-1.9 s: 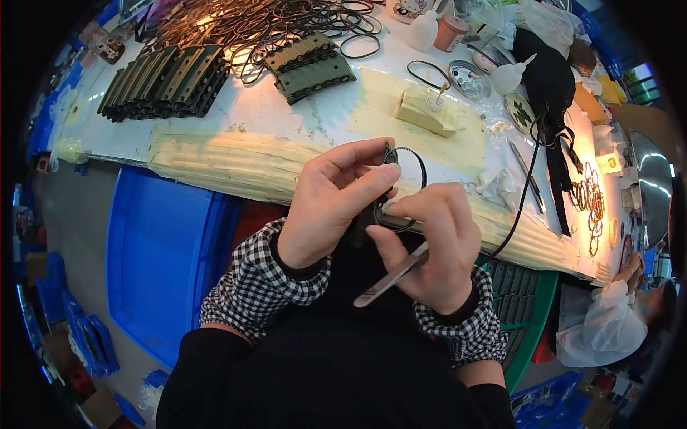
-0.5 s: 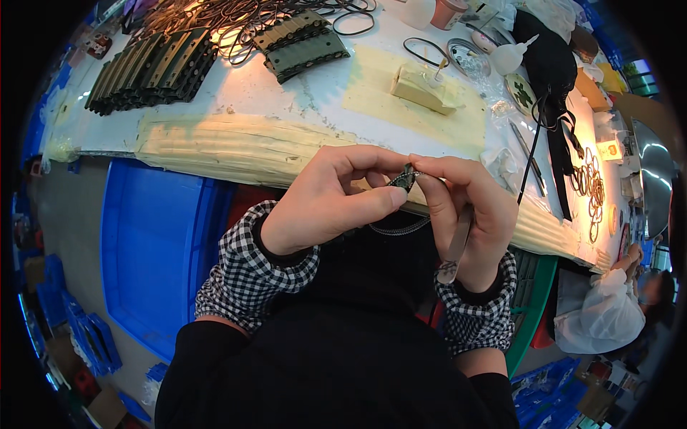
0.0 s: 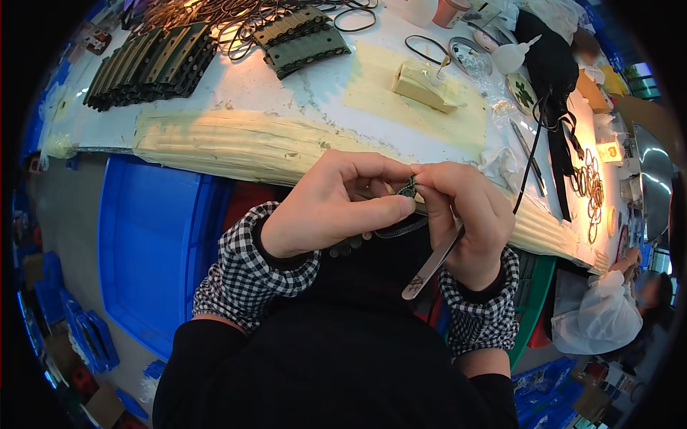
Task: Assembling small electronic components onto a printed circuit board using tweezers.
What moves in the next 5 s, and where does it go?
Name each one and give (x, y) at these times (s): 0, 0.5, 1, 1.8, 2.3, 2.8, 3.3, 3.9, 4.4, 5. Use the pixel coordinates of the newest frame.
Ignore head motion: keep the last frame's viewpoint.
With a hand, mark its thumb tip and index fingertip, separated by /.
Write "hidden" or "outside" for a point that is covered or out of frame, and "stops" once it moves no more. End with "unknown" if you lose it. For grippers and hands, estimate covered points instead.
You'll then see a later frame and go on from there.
dark green plastic chassis part: (395, 197) (400, 196) (402, 188) (398, 179) (387, 168) (383, 171) (377, 156) (378, 154) (379, 148) (384, 151)
black rubber track loop: (404, 223) (408, 228) (407, 223) (404, 217) (396, 176) (394, 175) (402, 146) (394, 150) (387, 147) (382, 151)
metal tweezers: (442, 251) (458, 249) (453, 250) (436, 250) (432, 204) (422, 192) (413, 238) (409, 237) (404, 222) (389, 255)
left hand: (399, 206)/(415, 182) (405, 205)/(419, 180) (402, 194)/(413, 167) (400, 182)/(413, 154) (399, 148)/(392, 97) (397, 134)/(401, 127) (386, 112)/(388, 107) (390, 109)/(390, 105) stops
right hand: (420, 185)/(427, 178) (426, 187)/(433, 180) (421, 187)/(431, 176) (420, 185)/(423, 168) (416, 151)/(417, 131) (413, 149)/(414, 137) (393, 192)/(402, 181) (387, 196)/(390, 183) (385, 192)/(392, 187) (380, 207)/(387, 201)

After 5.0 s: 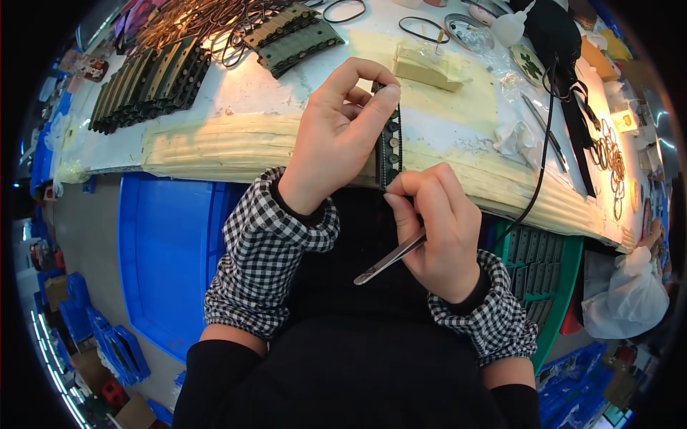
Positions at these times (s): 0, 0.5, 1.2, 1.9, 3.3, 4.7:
dark green plastic chassis part: (390, 137) (387, 136) (390, 135) (392, 134) (388, 132) (382, 152)
black rubber track loop: (388, 137) (384, 138) (396, 137) (397, 136) (385, 137) (391, 152)
metal tweezers: (406, 248) (417, 255) (426, 213) (425, 219) (395, 257) (459, 195)
left hand: (394, 96)/(394, 88) (397, 95)/(395, 86) (402, 96)/(400, 87) (402, 93)/(398, 86) (392, 91)/(394, 85) (380, 105)/(369, 80)
right hand: (392, 197)/(398, 189) (393, 201)/(397, 186) (402, 188)/(412, 176) (408, 184)/(412, 174) (407, 214)/(388, 180) (407, 174)/(396, 187)

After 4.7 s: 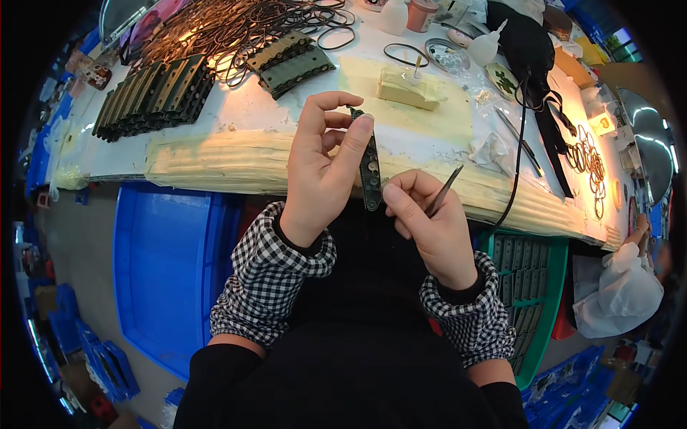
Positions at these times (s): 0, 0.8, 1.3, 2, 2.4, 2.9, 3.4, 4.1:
dark green plastic chassis part: (369, 164) (372, 168) (375, 173) (390, 184) (392, 192) (399, 203) (390, 208) (396, 207)
black rubber track loop: (377, 164) (379, 167) (382, 173) (394, 187) (400, 193) (406, 204) (398, 209) (390, 224)
metal tweezers: (438, 199) (432, 203) (446, 202) (463, 189) (512, 209) (469, 199) (455, 218) (458, 182)
left hand: (367, 123)/(358, 103) (376, 130)/(358, 107) (381, 140)/(368, 110) (396, 188)/(397, 138) (392, 183)/(390, 136) (398, 189)/(395, 143) (391, 192)/(393, 146) (391, 213)/(392, 145)
right hand: (392, 183)/(382, 196) (379, 208)/(380, 207) (405, 189)/(393, 192) (408, 181)/(406, 178) (531, 186)/(462, 175) (422, 194)/(433, 173) (410, 199)/(420, 183) (426, 194)/(424, 174)

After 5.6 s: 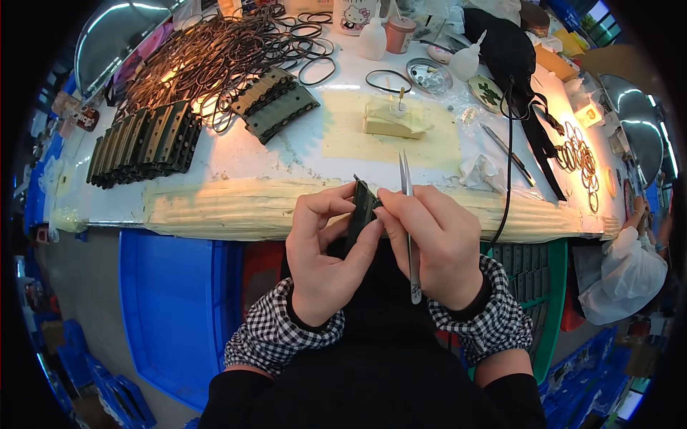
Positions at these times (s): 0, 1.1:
dark green plastic chassis part: (362, 212) (363, 163)
black rubber track loop: (367, 214) (363, 174)
metal tweezers: (410, 227) (442, 118)
left hand: (375, 226)/(350, 201) (367, 153)/(360, 141)
right hand: (385, 217)/(388, 194) (410, 101)/(416, 95)

